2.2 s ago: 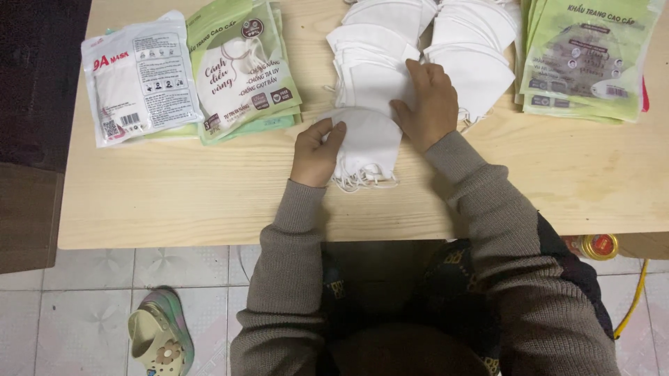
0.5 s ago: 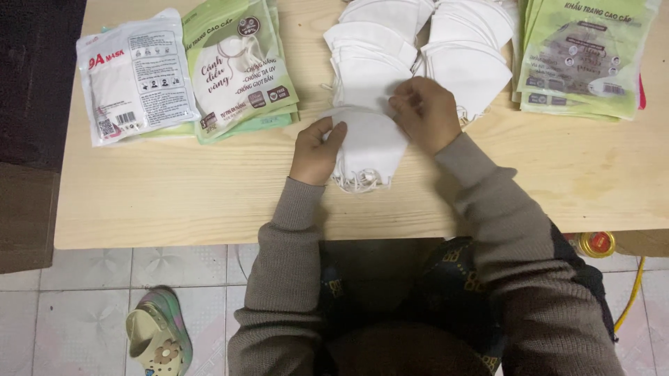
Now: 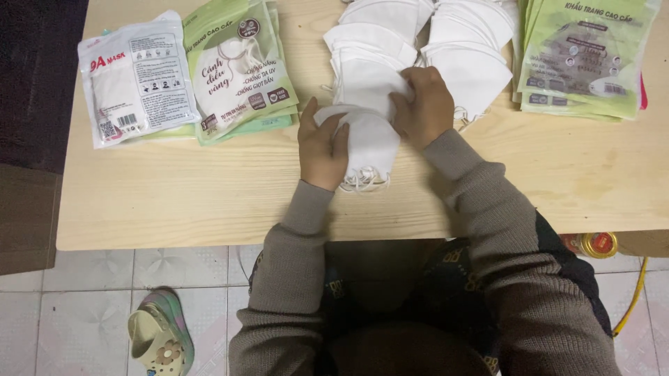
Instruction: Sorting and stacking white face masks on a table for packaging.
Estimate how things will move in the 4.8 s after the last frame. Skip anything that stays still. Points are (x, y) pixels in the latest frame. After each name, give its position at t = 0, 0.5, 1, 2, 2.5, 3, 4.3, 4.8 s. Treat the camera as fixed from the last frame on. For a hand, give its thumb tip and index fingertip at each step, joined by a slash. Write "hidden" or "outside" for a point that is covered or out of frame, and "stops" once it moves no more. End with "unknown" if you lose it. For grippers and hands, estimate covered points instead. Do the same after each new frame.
white face mask: (374, 84) (408, 60) (365, 123) (365, 133) hidden hidden hidden hidden
white face mask: hidden hidden hidden (372, 77) (391, 67) (393, 77) (368, 132) hidden
left hand: (341, 127)/(345, 116) (333, 120)/(331, 138) (320, 111)/(331, 107) (330, 121)/(334, 115) (332, 120)/(341, 124) (333, 120)/(325, 142) (331, 120)/(337, 117) (337, 130)/(325, 96)
right hand: (395, 96)/(401, 80) (452, 53)/(458, 57) (398, 105)/(401, 101) (398, 95)/(405, 87) (428, 61)/(432, 57) (427, 73)/(455, 33) (406, 97)/(412, 83) (412, 86)/(420, 86)

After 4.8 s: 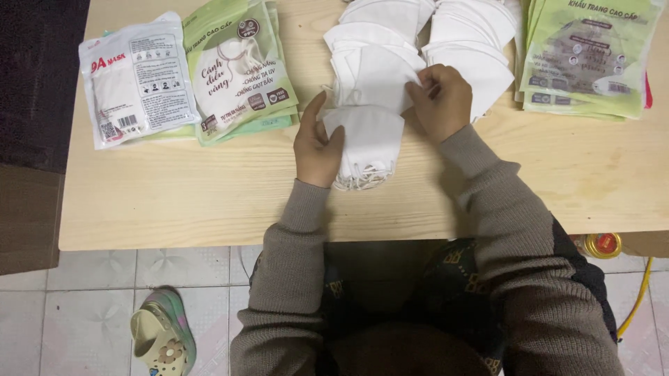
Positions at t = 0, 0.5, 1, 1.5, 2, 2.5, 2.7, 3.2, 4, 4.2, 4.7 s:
stack of white face masks: (369, 144) (365, 149) (360, 153) (352, 149) (345, 142) (335, 146) (337, 147) (343, 154) (337, 153) (346, 136) (373, 97)
small stack of white face masks: hidden hidden hidden hidden hidden hidden hidden hidden (294, 95) (293, 96) (324, 116)
white face mask: (387, 77) (407, 84) (368, 139) hidden hidden hidden hidden hidden hidden hidden hidden
white face mask: hidden hidden (378, 77) (381, 77) (398, 52) (386, 85) (385, 103) (360, 124) hidden hidden hidden
left hand: (336, 130)/(324, 96) (340, 120)/(344, 114) (336, 121)/(341, 120) (333, 124)/(335, 120) (323, 116)/(330, 105) (317, 112)/(329, 103) (319, 113)/(332, 105) (324, 111)/(333, 101) (246, 111)/(252, 101) (244, 111)/(250, 101) (282, 109)/(288, 97)
right hand: (412, 85)/(420, 86) (436, 70)/(443, 67) (387, 112)/(385, 105) (393, 94)/(418, 39) (432, 45)/(437, 48) (426, 74)/(420, 69) (413, 85)/(411, 82) (383, 108)/(382, 105) (351, 154)/(364, 116) (353, 136)/(362, 96) (393, 96)/(412, 58)

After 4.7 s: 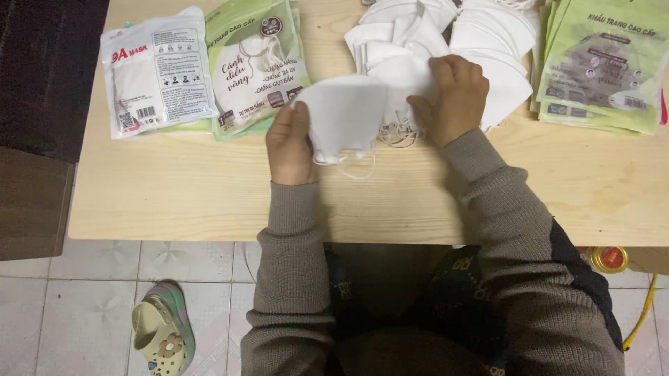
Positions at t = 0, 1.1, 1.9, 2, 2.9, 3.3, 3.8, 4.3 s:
small stack of white face masks: (343, 115) (376, 126) (367, 124) (365, 122) (329, 113) (339, 119) (356, 130) (361, 134)
white face mask: (420, 35) (420, 35) (455, 23) (441, 26) (391, 91) (405, 76) (448, 77) (412, 154)
left hand: (302, 106)/(308, 95) (341, 110)/(346, 96) (336, 111)/(347, 114) (332, 111)/(338, 98) (289, 113)/(286, 93) (300, 113)/(301, 95) (306, 116)/(306, 99) (333, 116)/(341, 102)
right hand: (410, 100)/(431, 62) (386, 119)/(397, 108) (477, 36)/(480, 40) (467, 46)/(473, 45) (406, 108)/(414, 85) (427, 81)/(432, 62) (483, 66)/(494, 55) (413, 124)/(404, 113)

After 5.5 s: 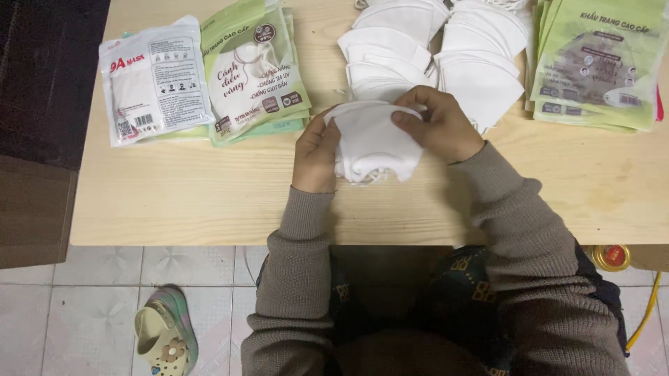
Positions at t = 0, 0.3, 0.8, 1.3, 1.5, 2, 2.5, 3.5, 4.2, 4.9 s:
small stack of white face masks: (361, 141) (368, 143) (353, 130) (316, 118) (320, 122) (342, 132) (347, 134) (339, 134) (364, 152) (377, 159)
white face mask: hidden hidden hidden (384, 109) (386, 114) (410, 115) (354, 130) hidden hidden hidden
white face mask: hidden hidden hidden hidden hidden hidden hidden (416, 91) (383, 146) (378, 157)
left hand: (331, 120)/(337, 105) (333, 120)/(338, 104) (316, 128)/(311, 94) (281, 124)/(285, 106) (283, 126)/(287, 106) (322, 121)/(325, 111) (318, 117)/(324, 109) (306, 122)/(316, 114) (336, 122)/(355, 121) (356, 131)/(369, 132)
right hand: (395, 119)/(396, 110) (389, 122)/(391, 116) (392, 106)/(403, 87) (394, 118)/(405, 77) (401, 112)/(405, 88) (428, 96)/(431, 85) (398, 105)/(404, 93) (439, 79)/(448, 70) (402, 129)/(406, 111) (391, 127)/(387, 119)

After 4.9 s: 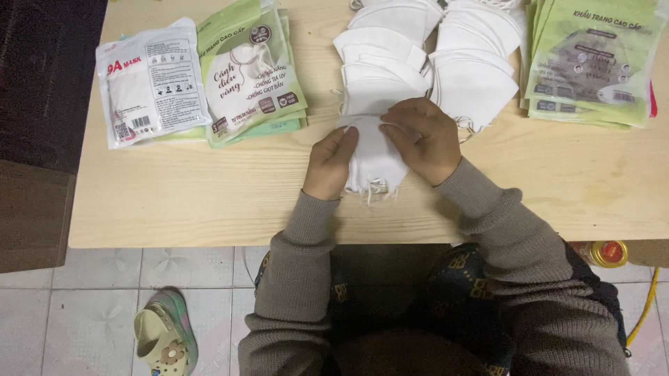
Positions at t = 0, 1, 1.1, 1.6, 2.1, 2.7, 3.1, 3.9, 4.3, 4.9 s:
small stack of white face masks: (373, 157) (390, 179) (391, 179) (365, 153) (367, 143) (372, 156) (372, 157) (367, 151) stops
white face mask: hidden (374, 105) (374, 105) (377, 101) (415, 82) (375, 154) hidden hidden hidden hidden
white face mask: hidden hidden hidden hidden hidden (372, 96) (375, 97) (377, 137) (372, 143) hidden
left hand: (352, 129)/(365, 129) (372, 149)/(371, 139) (369, 149)/(370, 139) (330, 139)/(348, 129) (341, 125)/(350, 118) (348, 134)/(352, 132) (345, 131)/(350, 128) (333, 128)/(346, 131) (338, 127)/(345, 122) (338, 134)/(345, 124)
right hand: (386, 125)/(382, 117) (393, 108)/(404, 81) (393, 114)/(404, 76) (406, 101)/(409, 90) (446, 68)/(447, 66) (398, 106)/(402, 88) (403, 99)/(407, 89) (398, 120)/(401, 113) (394, 103)/(400, 91) (399, 96)/(403, 83)

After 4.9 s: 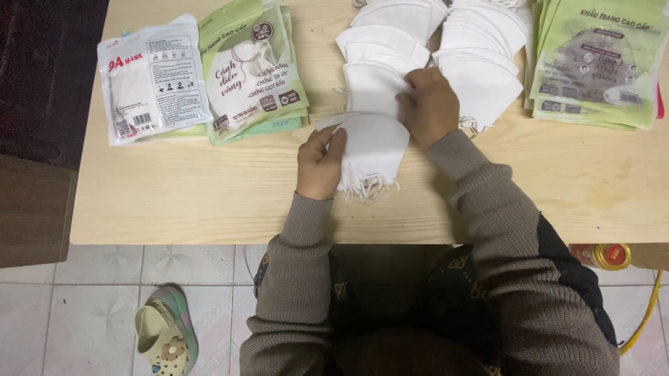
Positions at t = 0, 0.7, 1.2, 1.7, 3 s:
white face mask: (376, 89) (395, 82) (408, 76) (378, 137) (380, 146)
white face mask: hidden hidden hidden (388, 76) (417, 65)
right hand: (402, 96)/(406, 82) (427, 72)/(427, 68) (442, 53)/(450, 53) (401, 115)/(399, 107) (448, 50)/(455, 49)

